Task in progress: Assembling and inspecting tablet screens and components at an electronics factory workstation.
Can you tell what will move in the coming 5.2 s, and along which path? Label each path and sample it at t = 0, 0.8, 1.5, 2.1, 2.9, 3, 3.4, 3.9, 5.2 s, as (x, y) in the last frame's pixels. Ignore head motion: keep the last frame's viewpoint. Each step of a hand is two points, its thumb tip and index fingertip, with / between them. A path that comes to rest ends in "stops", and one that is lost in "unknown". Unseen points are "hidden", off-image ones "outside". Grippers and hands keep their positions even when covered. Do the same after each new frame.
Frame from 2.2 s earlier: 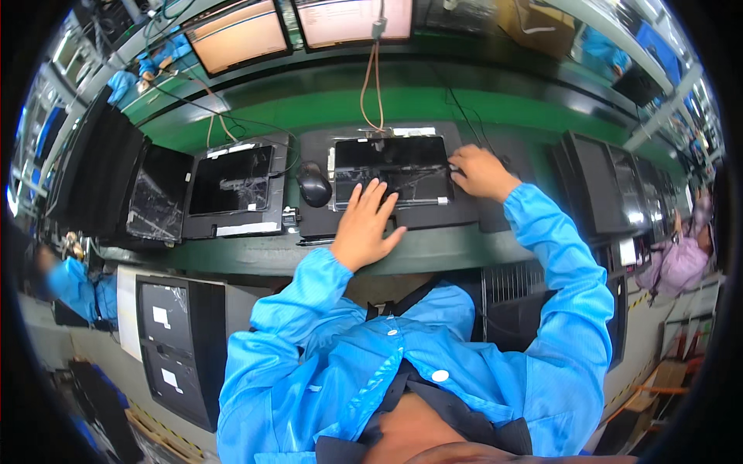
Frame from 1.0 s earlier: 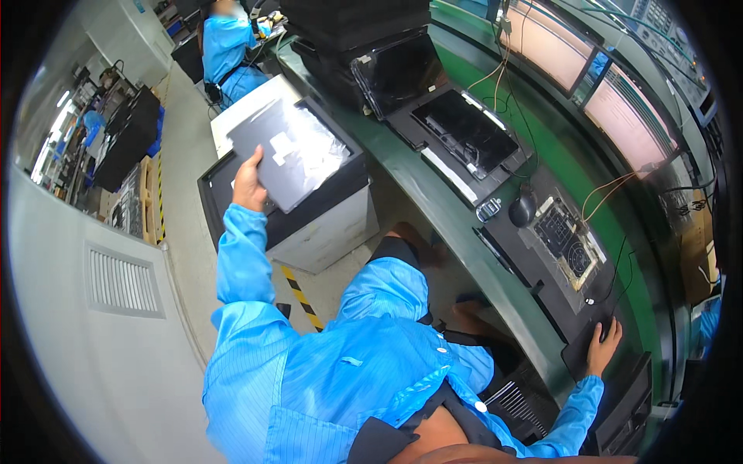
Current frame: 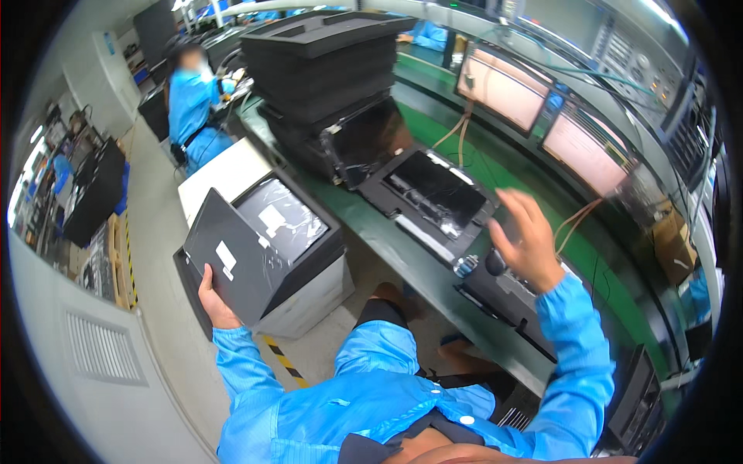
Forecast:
tablet in protective film: (234, 255) (159, 359) (218, 278) (209, 266) (195, 229) (198, 229) (195, 229) (197, 227) (271, 216)
black foam tray: (327, 32) (309, 88) (265, 203) (260, 236) stops
black pen: (477, 303) hidden hidden (468, 293) (307, 229) (304, 228) (305, 229) (243, 275) (356, 266)
left hand: (206, 265)/(218, 254) (159, 373)/(164, 367) (185, 285)/(201, 278) (180, 264)/(193, 260) (173, 231)/(181, 224) (174, 235)/(182, 227) (175, 234)/(182, 225) (177, 232)/(184, 223) (244, 209)/(249, 205)
right hand: (497, 228)/(506, 197) (316, 61)/(319, 40) (324, 249)/(309, 234) (474, 318)/(482, 308) (291, 233)/(291, 233) (287, 233)/(288, 233) (286, 230)/(286, 234) (228, 283)/(229, 282) (346, 270)/(346, 246)

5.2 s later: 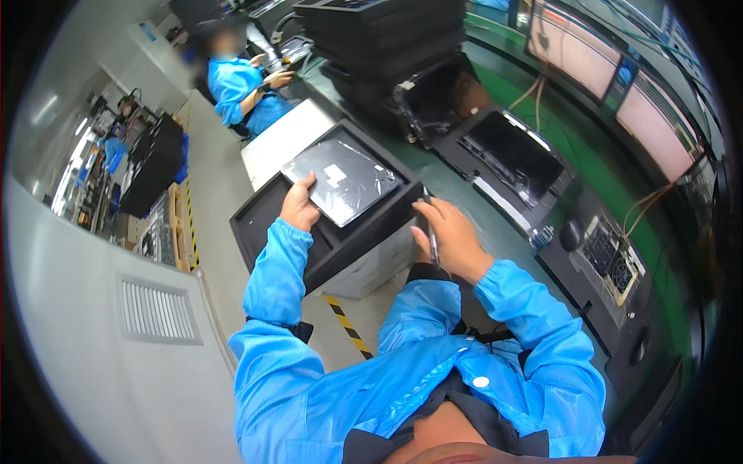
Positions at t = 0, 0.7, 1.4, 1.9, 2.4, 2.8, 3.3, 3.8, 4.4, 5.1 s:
tablet in protective film: (340, 179) (352, 168) stops
tablet in protective film: hidden outside outside outside outside (590, 321) (512, 270) (513, 269) (548, 245) (563, 251)
black pen: (431, 232) (538, 276) stops
black cable with white plug: (631, 316) (631, 316) (631, 316) (631, 316) (631, 316) (631, 316) (631, 316) (631, 316) (614, 301) (613, 311)
left hand: (311, 172)/(316, 169) (375, 218)/(373, 193) (571, 349)/(578, 348) (562, 372)/(566, 370) (548, 422)/(588, 396) (575, 344)/(585, 327) (506, 296)/(510, 273) (507, 290)/(513, 268) (538, 262)/(548, 258) (561, 275)/(567, 269)
right hand: (419, 235)/(421, 210) (537, 289)/(548, 290) (619, 453)/(615, 461) outside unknown

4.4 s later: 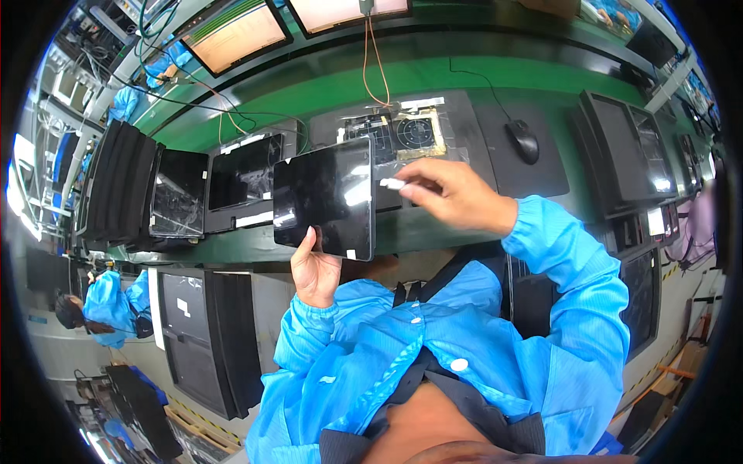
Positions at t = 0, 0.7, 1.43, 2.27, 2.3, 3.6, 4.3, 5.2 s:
tablet in protective film: (245, 172) (245, 172) (245, 172) (244, 173) (244, 173) (198, 370) stops
tablet in protective film: (324, 200) (341, 187) (408, 144) stops
black pen: (344, 223) (344, 223) (344, 223) (344, 223) (344, 223) (344, 223) (360, 211) (203, 368)
black cable with white plug: (392, 183) (413, 184) (470, 137) stops
left hand: (310, 232)/(313, 220) (337, 218)/(342, 205) (420, 166)/(441, 170) (286, 206)/(259, 186) (283, 206)/(259, 185) (183, 383)/(189, 378) (199, 380)/(186, 381) (205, 371)/(197, 372)
right hand: (410, 194)/(404, 180) (425, 193)/(420, 181) (467, 179)/(464, 156) (300, 168)/(298, 156) (299, 167)/(298, 155) (331, 209)/(331, 197) (377, 214)/(368, 203) (202, 378)/(209, 378)

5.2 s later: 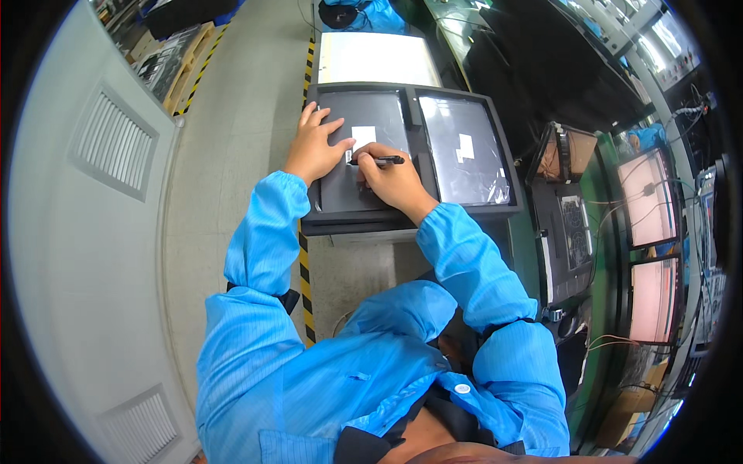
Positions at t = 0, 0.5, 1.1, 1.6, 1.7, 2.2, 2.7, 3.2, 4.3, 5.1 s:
tablet in protective film: outside outside outside outside outside outside (580, 268) (543, 265) (545, 240) (575, 242)
black pen: (380, 160) (531, 294) (529, 304) stops
black cable with white plug: (578, 294) (578, 294) (578, 294) (578, 294) (578, 294) (578, 294) (578, 294) (574, 273) (579, 296) (584, 286)
left hand: (352, 145)/(341, 125) (386, 157)/(386, 131) (511, 319)/(539, 301) (516, 308)/(553, 285) (529, 312)/(558, 285) (544, 373)/(575, 351) (556, 277)/(562, 263) (513, 265)/(519, 249) (531, 233)/(540, 231) (571, 230)/(572, 233)
right hand: (365, 158)/(358, 164) (526, 311)/(532, 312) outside outside outside outside (596, 311)/(597, 308) (587, 274)/(583, 279) (579, 313)/(583, 305) (562, 290)/(580, 280)

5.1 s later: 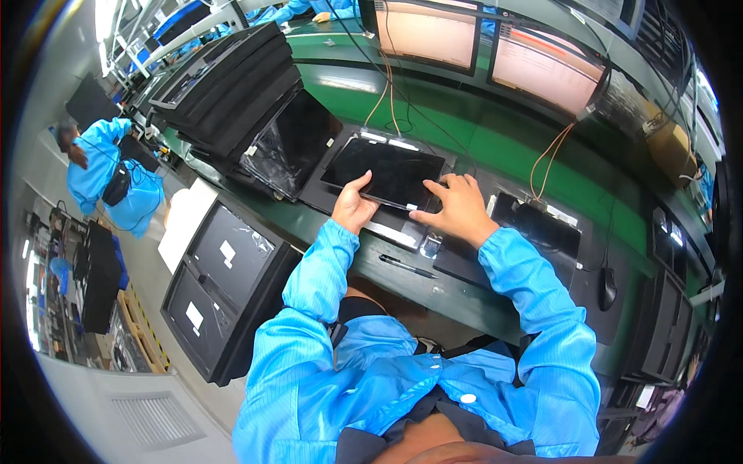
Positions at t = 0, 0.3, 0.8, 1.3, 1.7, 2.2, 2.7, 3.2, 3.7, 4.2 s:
black foam tray: (216, 284) (216, 284) (216, 284) (211, 286) (210, 285) (194, 259) (180, 205) (178, 215) (175, 227) (175, 227)
black foam tray: (664, 325) (664, 325) hidden hidden hidden hidden hidden (672, 326) (505, 218) (286, 322)
stack of black foam trays: (258, 313) (258, 313) (266, 309) (255, 304) (255, 301) (236, 276) (202, 230) (204, 238) (208, 250) (208, 250)
left hand: (368, 173)/(378, 168) (347, 214)/(363, 220) (263, 314)/(272, 308) (250, 315)/(255, 305) (253, 318)/(259, 308) (230, 292)/(237, 284) (201, 256)/(211, 255) (270, 256)/(284, 253) (287, 340)/(316, 256) (290, 374)/(292, 375)
right hand: (416, 221)/(430, 186) (406, 225)/(419, 191) (348, 334)/(351, 316) (329, 334)/(325, 304) (366, 308)/(365, 302) (393, 306)/(395, 300) (384, 332)/(385, 320) (643, 342)/(655, 342) (561, 341)/(554, 340) (435, 248)/(452, 212)

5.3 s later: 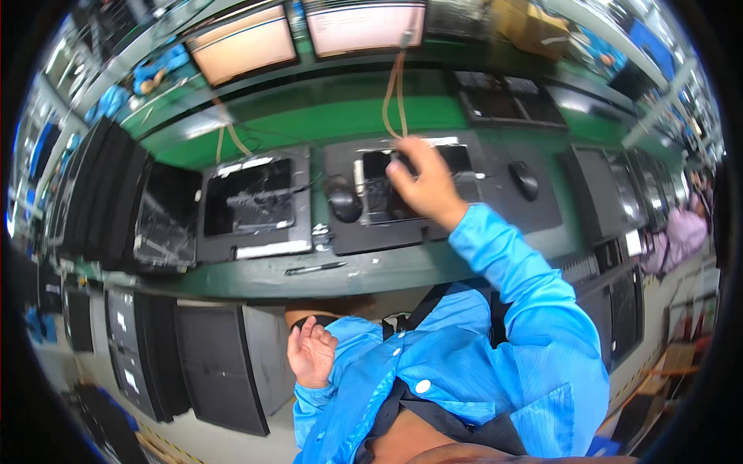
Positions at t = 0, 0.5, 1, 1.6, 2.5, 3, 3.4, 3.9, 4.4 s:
tablet in protective film: (412, 182) (412, 182) (412, 182) (412, 182) (441, 185) (205, 344) (209, 339) (209, 336) (216, 339)
black foam tray with two tablets: (509, 99) (507, 102) (533, 97) (614, 181) stops
left hand: (294, 331)/(311, 326) (358, 286)/(358, 290) (341, 272)/(341, 277) (417, 248)/(417, 222) (422, 216)/(428, 195) (195, 357)/(197, 351) (221, 335)/(197, 337) (241, 337)/(227, 327) (300, 323)/(295, 314)
right hand: (401, 169)/(407, 147) (525, 114)/(525, 126) (551, 97)/(545, 100) (639, 207)/(645, 217) (523, 156)/(518, 131) (527, 183)/(529, 159) (519, 193)/(520, 171) (521, 192)/(522, 172) (561, 157)/(569, 148)

